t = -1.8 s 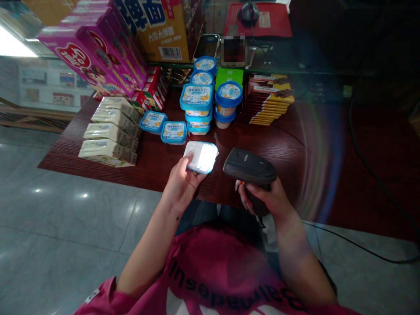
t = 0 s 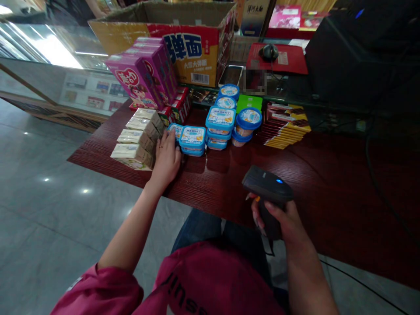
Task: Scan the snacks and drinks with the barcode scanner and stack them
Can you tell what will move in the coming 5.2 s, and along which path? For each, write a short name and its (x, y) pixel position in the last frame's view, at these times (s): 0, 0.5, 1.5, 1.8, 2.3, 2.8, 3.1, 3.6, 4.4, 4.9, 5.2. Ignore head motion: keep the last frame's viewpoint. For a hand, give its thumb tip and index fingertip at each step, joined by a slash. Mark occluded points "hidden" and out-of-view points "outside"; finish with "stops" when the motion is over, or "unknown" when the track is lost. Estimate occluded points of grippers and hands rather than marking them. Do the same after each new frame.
black barcode scanner: (268, 187) (268, 186) (264, 192) (265, 189) (265, 186) (266, 186) (264, 185) (264, 183) stops
blue-lidded rectangular snack tub: (193, 137) (193, 137) (193, 137) (193, 137) (193, 137) (193, 137) (193, 137) (193, 137) (189, 139) (199, 111) (203, 104)
blue-lidded rectangular snack tub: (175, 132) (171, 143) (204, 170) (215, 167) (216, 171) (211, 171) (163, 146) (191, 126) (187, 126) (199, 98) (204, 90)
blue-lidded rectangular snack tub: (193, 151) (193, 151) (193, 151) (193, 151) (193, 151) (193, 151) (193, 151) (193, 151) (190, 147) (200, 121) (203, 114)
left hand: (179, 146)/(177, 129) (180, 156)/(177, 143) (190, 162)/(198, 162) (203, 154)/(215, 158) (214, 172)/(212, 163) (213, 177)/(206, 167) (184, 154)/(160, 132) (210, 141)/(191, 118) (201, 149)/(182, 134) (206, 124)/(197, 111) (211, 115)/(205, 105)
right hand: (258, 200)/(250, 196) (260, 200)/(251, 197) (260, 209)/(248, 203) (260, 205)/(249, 201) (263, 198)/(252, 203) (264, 198)/(252, 201) (263, 197)/(250, 200) (261, 194)/(250, 197) stops

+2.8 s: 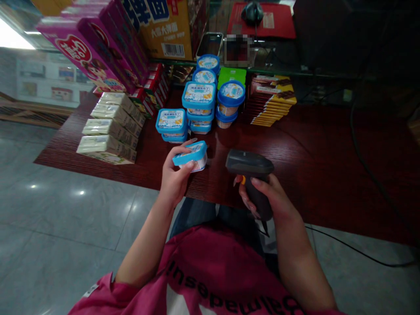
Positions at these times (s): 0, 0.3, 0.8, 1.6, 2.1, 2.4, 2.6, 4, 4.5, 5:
blue-lidded rectangular snack tub: (172, 122) (172, 122) (172, 122) (167, 125) (177, 92) (180, 82) (179, 81) (179, 76) stops
blue-lidded rectangular snack tub: (192, 157) (119, 129) (159, 105) (162, 108) (174, 75) (178, 64) stops
blue-lidded rectangular snack tub: (174, 137) (174, 137) (174, 137) (171, 134) (180, 103) (183, 95) (181, 94) stops
white and green drink carton: (105, 149) (105, 149) (105, 149) (105, 149) (105, 149) (105, 149) (105, 149) (162, 154) (178, 149) (179, 151)
left hand: (193, 163)/(187, 153) (154, 139)/(115, 114) (188, 123)/(162, 97) (183, 135)/(160, 120) (187, 107)/(175, 93) (191, 96)/(184, 84) (192, 100)/(180, 82) (142, 148)/(167, 137) (167, 144)/(177, 136) (167, 144)/(183, 141)
right hand: (248, 178)/(238, 183) (247, 177)/(236, 182) (245, 174)/(236, 179) (243, 177)/(234, 181) (243, 174)/(234, 180) (244, 174)/(233, 178) (243, 173)/(234, 178) (240, 179)/(232, 181) (242, 183)/(233, 185) (242, 183)/(234, 191)

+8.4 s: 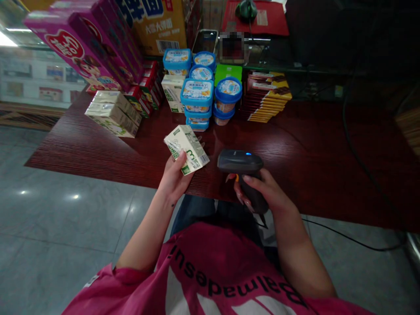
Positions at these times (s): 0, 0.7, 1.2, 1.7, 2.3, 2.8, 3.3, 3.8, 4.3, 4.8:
black barcode scanner: (241, 164) (243, 161) (242, 161) (242, 160) (241, 161) (241, 161) (239, 163) (239, 167) (229, 170) (231, 170)
white and green drink carton: (186, 150) (187, 151) (161, 131) (167, 106) (171, 102) (166, 94) stops
white and green drink carton: (110, 118) (110, 118) (110, 118) (110, 118) (110, 118) (106, 117) (131, 141) (176, 151) (162, 150) (169, 149)
left hand: (186, 149)/(190, 142) (190, 153)/(193, 145) (170, 139)/(160, 124) (172, 116)/(161, 104) (175, 115)/(166, 101) (133, 122)/(80, 115) (123, 147)/(136, 141) (170, 149)/(178, 139) (143, 146)/(168, 141) (154, 150)/(168, 141)
right hand: (241, 176)/(232, 181) (241, 174)/(234, 179) (240, 172)/(232, 179) (239, 170)/(231, 177) (239, 171)/(232, 177) (239, 173)/(232, 177) (238, 174)/(230, 178) (239, 182)/(231, 185) (226, 185)/(221, 189) (227, 184)/(223, 190)

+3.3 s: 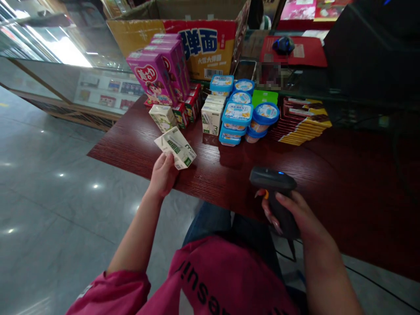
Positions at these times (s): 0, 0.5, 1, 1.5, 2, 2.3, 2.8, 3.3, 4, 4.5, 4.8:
black barcode scanner: (273, 182) (274, 186) (262, 187) (264, 188) (262, 187) stops
white and green drink carton: (176, 148) (212, 162) (199, 158) (207, 159) (207, 157) (195, 148) (202, 134) (207, 125) stops
white and green drink carton: (163, 117) (163, 117) (163, 117) (163, 117) (163, 117) (163, 117) (163, 117) (163, 117) (163, 119) (186, 149) (207, 162)
left hand: (170, 151)/(176, 148) (207, 159)/(212, 150) (184, 153)/(202, 151) (195, 158)/(203, 151) (200, 161)/(198, 150) (193, 152)/(185, 140) (200, 140)/(196, 126) (202, 132)/(199, 120) (174, 128)/(154, 119) (179, 154)/(185, 146) (205, 164)/(209, 152)
right hand: (272, 192)/(260, 195) (274, 201)/(262, 202) (260, 201)/(251, 205) (261, 201)/(252, 206) (260, 200)/(249, 202) (258, 199)/(249, 204) (257, 197)/(249, 201) (257, 196)/(248, 201) (256, 196)/(247, 200) (258, 195)/(247, 197) (261, 197)/(250, 199)

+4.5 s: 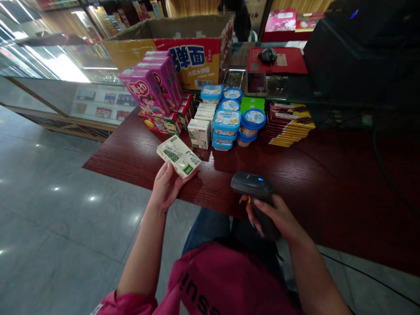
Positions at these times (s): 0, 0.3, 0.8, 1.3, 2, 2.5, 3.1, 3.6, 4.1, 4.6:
black barcode scanner: (253, 186) (253, 187) (255, 188) (253, 189) (252, 188) (252, 188) (251, 187) (251, 186) (253, 185) (271, 193)
white and green drink carton: (178, 157) (198, 168) (203, 165) (202, 164) (180, 151) (194, 142) stops
pink and white snack box: (144, 94) (144, 94) (144, 94) (144, 94) (144, 94) (144, 94) (143, 95) (137, 116) (186, 172) (218, 172)
left hand: (172, 162)/(178, 153) (197, 170)/(202, 158) (202, 168)/(203, 161) (202, 169)/(201, 160) (182, 160)/(175, 144) (195, 151)/(189, 142) (166, 108)/(129, 89) (155, 131)/(126, 113) (168, 174)/(184, 166) (204, 170)/(215, 168)
right hand: (249, 198)/(241, 201) (252, 199)/(243, 202) (253, 201)/(245, 206) (251, 203)/(243, 207) (248, 200)/(241, 205) (248, 199)/(241, 205) (247, 197)/(242, 201) (247, 197)/(241, 201) (251, 197)/(242, 200) (268, 205)/(257, 205)

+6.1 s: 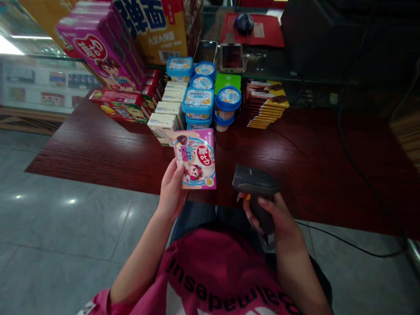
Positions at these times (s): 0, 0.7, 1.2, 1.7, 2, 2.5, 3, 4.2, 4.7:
black barcode scanner: (256, 183) (251, 178) (250, 177) (248, 175) (248, 175) (245, 175) (246, 175) (249, 180) (250, 181)
pink and white snack box: (196, 159) (111, 140) (141, 119) (140, 117) (142, 117) (136, 114) stops
pink snack box: (100, 58) (100, 58) (100, 58) (100, 58) (100, 58) (100, 58) (108, 63) (177, 155) (187, 155)
left hand: (183, 162)/(187, 157) (120, 152)/(115, 143) (140, 131)/(139, 118) (138, 132)/(132, 119) (139, 131)/(137, 120) (93, 71)/(47, 44) (115, 72)/(91, 58) (161, 153)/(169, 151) (180, 152)/(175, 151)
right hand: (255, 198)/(242, 198) (247, 190)/(238, 191) (241, 187)/(237, 189) (237, 185)/(235, 187) (239, 186)/(236, 186) (235, 183)/(234, 186) (235, 183)/(233, 185) (244, 193)/(234, 191) (248, 198)/(236, 195)

